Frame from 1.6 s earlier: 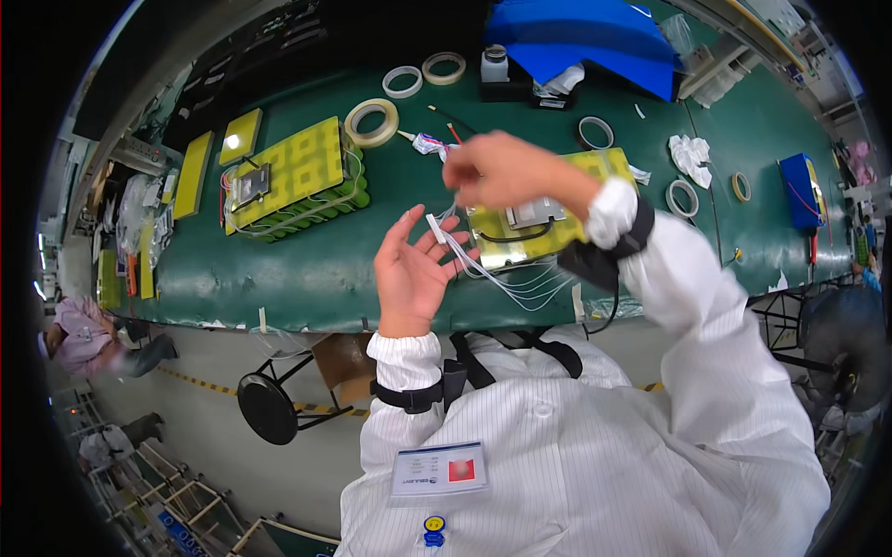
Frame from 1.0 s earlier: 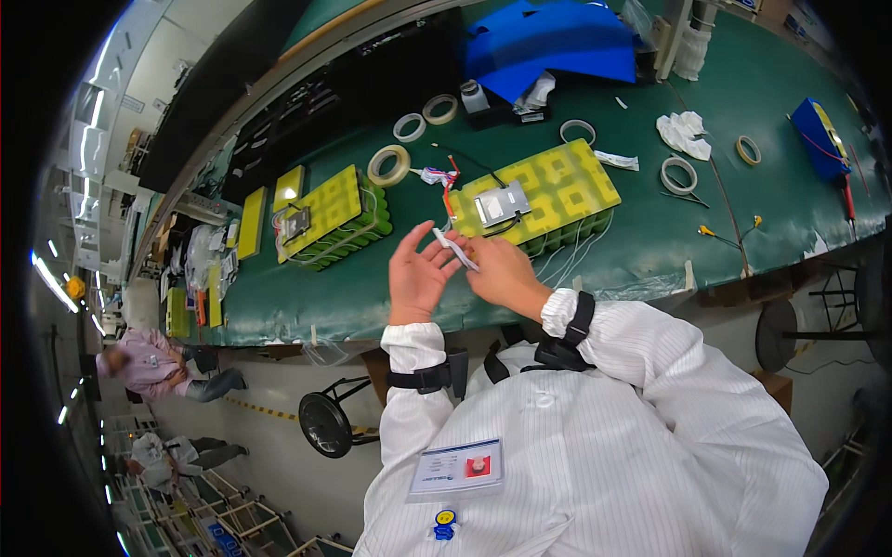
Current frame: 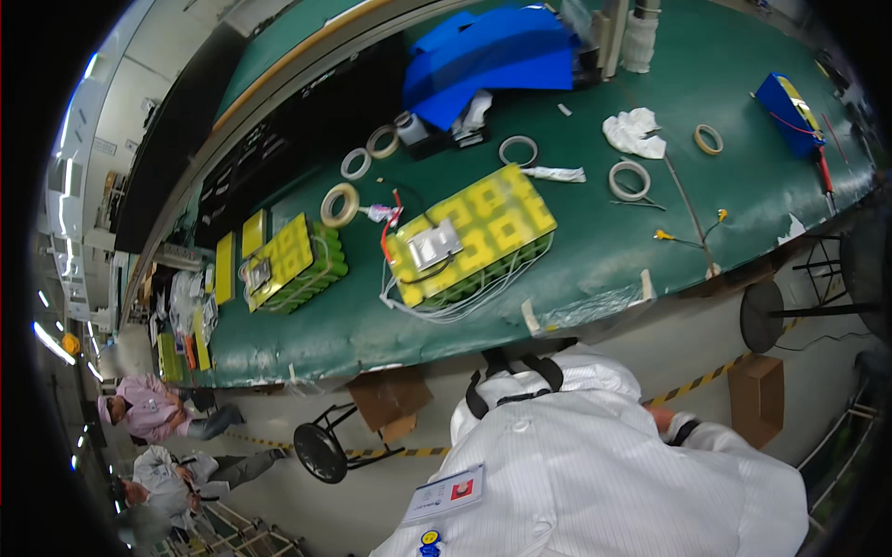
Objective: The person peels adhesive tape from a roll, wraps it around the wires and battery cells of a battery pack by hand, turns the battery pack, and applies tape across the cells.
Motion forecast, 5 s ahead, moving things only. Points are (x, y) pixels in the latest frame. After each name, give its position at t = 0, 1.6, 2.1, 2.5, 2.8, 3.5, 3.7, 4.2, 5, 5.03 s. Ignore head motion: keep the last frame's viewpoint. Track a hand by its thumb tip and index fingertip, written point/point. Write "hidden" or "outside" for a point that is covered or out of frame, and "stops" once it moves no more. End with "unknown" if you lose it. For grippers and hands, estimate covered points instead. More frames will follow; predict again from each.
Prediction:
amber tape roll: (519, 152) (519, 152) (519, 152) (512, 153) (517, 130) (655, 298) (656, 294) (641, 181) (635, 150) (643, 160)
left hand: (459, 412)/(461, 404) (419, 403)/(425, 403) (342, 262)/(342, 252) (350, 213)/(362, 206) (367, 190)/(369, 182) (378, 177)/(387, 176) (407, 163)/(413, 163) (356, 201)/(353, 198) (429, 308)/(424, 303) (434, 321)/(430, 317)
right hand: (640, 425)/(635, 423) (617, 253)/(617, 252) (586, 162)/(571, 149) (566, 163)/(558, 154) (566, 143)/(565, 131) (698, 268)/(677, 263) (670, 277)/(662, 258) (705, 201)/(700, 179) (707, 157)/(705, 132) (717, 178)/(714, 154)

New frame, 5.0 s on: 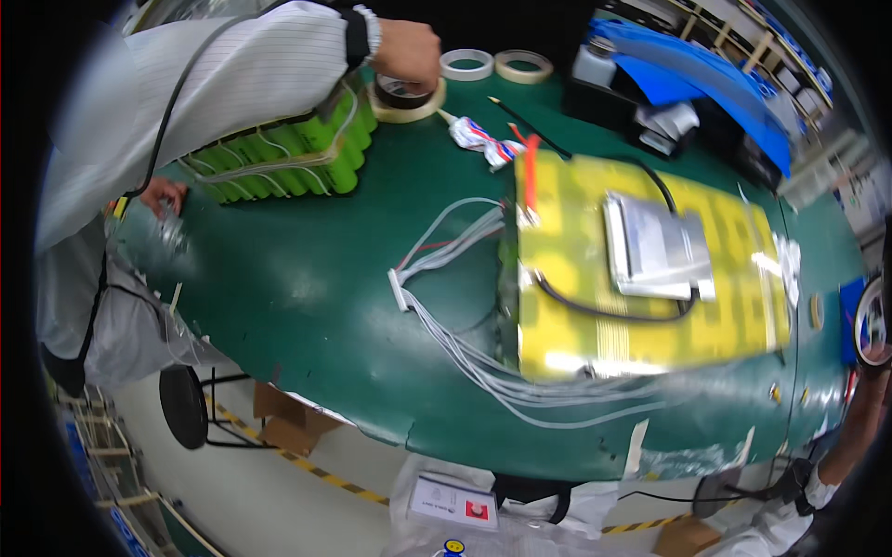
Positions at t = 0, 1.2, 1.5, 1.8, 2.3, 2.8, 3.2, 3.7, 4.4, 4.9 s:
amber tape roll: (874, 322) outside outside outside outside outside outside outside outside (486, 525)
left hand: (430, 355)/(425, 344) outside outside outside outside (466, 541)/(474, 545) (472, 530)/(479, 529) outside/(492, 546) outside/(455, 533) (434, 549)/(415, 516)

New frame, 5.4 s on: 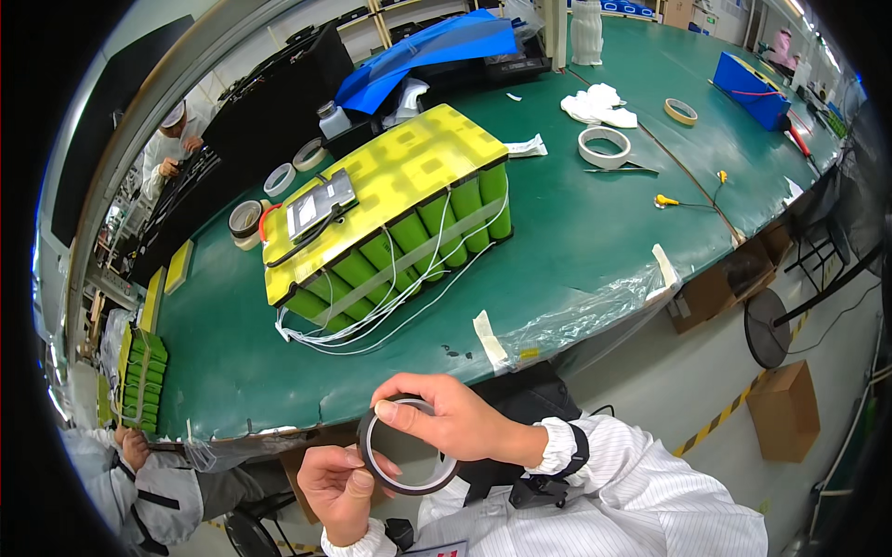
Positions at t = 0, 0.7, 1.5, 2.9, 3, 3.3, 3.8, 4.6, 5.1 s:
amber tape roll: (407, 444) (464, 419) (456, 426) (451, 424) (451, 425) (451, 423) (447, 425) (441, 417) (440, 420)
left hand: (361, 473)/(348, 456) (442, 446)/(425, 437) (424, 438)/(412, 434) (426, 440)/(407, 430) (426, 440)/(407, 430) (426, 437)/(406, 430) (421, 437)/(404, 434) (446, 471)/(407, 425) (438, 458)/(415, 424)
right hand: (378, 411)/(372, 408) (471, 374)/(447, 368) (451, 375)/(434, 383) (454, 369)/(436, 370) (454, 370)/(436, 370) (449, 372)/(436, 365) (440, 379)/(434, 374) (473, 366)/(431, 361) (451, 358)/(418, 366)

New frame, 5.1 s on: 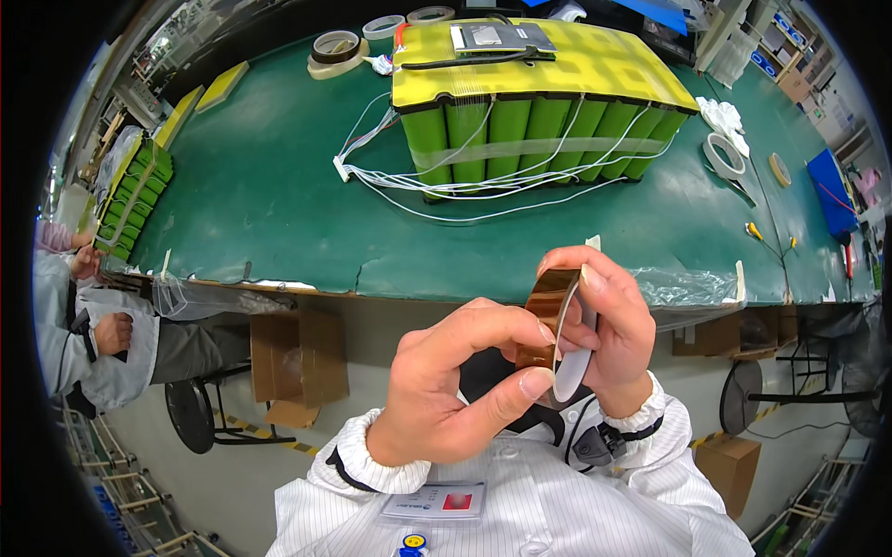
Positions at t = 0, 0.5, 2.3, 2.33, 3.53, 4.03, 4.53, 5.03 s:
amber tape roll: (557, 336) (562, 343) (550, 353) (550, 353) (582, 352) (576, 339) (560, 328) (528, 313)
left hand: (540, 383)/(535, 332) (506, 339)/(509, 313) (497, 364)/(500, 346) (490, 366)/(499, 346) (492, 370)/(498, 353) (482, 368)/(490, 351) (474, 360)/(484, 359) (442, 332)/(462, 347)
right hand: (591, 269)/(542, 264) (586, 271)/(549, 275) (557, 282)/(524, 294) (556, 283)/(521, 295) (579, 402)/(606, 316) (561, 373)/(580, 301) (588, 370)/(583, 282) (577, 291)/(554, 238)

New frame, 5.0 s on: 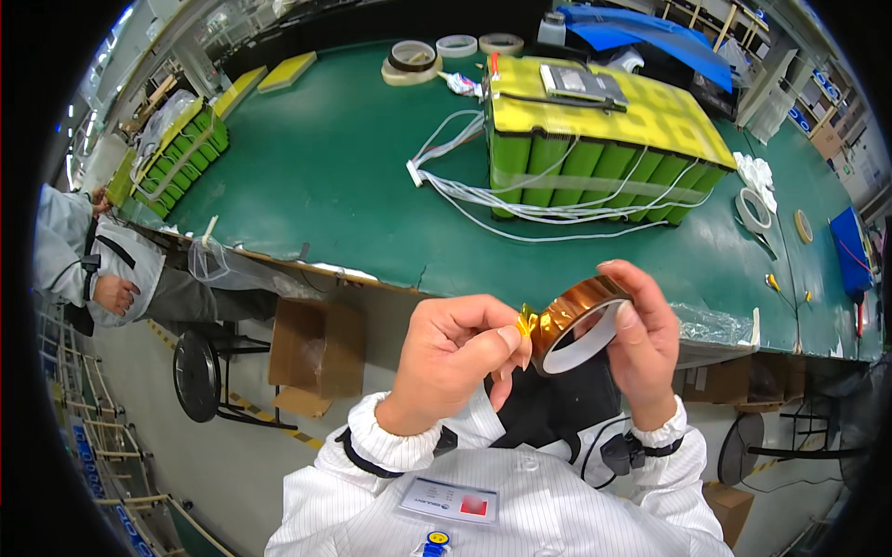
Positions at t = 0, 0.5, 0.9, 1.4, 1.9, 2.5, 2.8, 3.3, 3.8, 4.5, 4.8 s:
amber tape roll: (580, 324) (570, 315) (573, 336) (546, 351) (571, 347) (576, 356) (576, 342) (584, 347) (586, 358) (562, 353) (564, 367)
left hand: (505, 331)/(521, 346) (487, 314)/(508, 327) (514, 313)/(531, 330) (488, 306)/(504, 312) (525, 345)/(535, 330) (538, 366)/(533, 351) (535, 367)/(524, 356) (537, 358)/(530, 319) (546, 365)/(533, 349) (525, 356)/(523, 355) (515, 355)/(516, 349)
right hand: (622, 311)/(605, 265) (523, 356)/(557, 317) (557, 373)/(584, 344) (563, 352)/(573, 304) (585, 377)/(606, 342) (571, 406)/(573, 404) (573, 385)/(579, 377) (568, 390)/(595, 370) (570, 403)/(584, 399) (550, 364)/(551, 330) (534, 361)/(535, 352)

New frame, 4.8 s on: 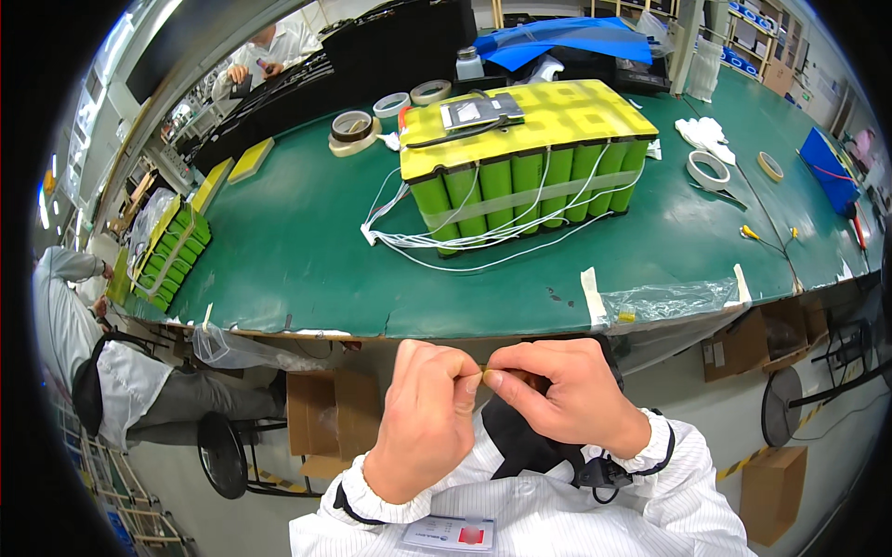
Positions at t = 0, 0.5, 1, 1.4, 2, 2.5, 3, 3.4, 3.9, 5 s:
amber tape roll: (525, 379) (627, 257) (594, 234) (607, 243) (665, 280) (591, 225) (586, 181) (638, 299) (629, 327) (555, 353)
white wire bundle with connector: (425, 242) (471, 246) (492, 252) (504, 263) (464, 260) (449, 241) (441, 256) (446, 257) (425, 245) (447, 263)
left hand: (475, 377)/(470, 370) (481, 265)/(447, 218) (482, 256)/(466, 242) (496, 275)/(474, 269) (434, 243)/(424, 240) (401, 190)/(400, 192) (431, 264)/(420, 217) (422, 275)/(425, 245) (394, 248)/(401, 226) (432, 287)/(426, 266)
right hand: (495, 379)/(496, 371) (618, 249)/(621, 245) (578, 227)/(584, 231) (594, 230)/(597, 233) (653, 262)/(648, 265) (590, 177)/(578, 178) (628, 111)/(601, 116) (686, 271)/(672, 275) (666, 323)/(666, 323) (520, 338)/(521, 333)

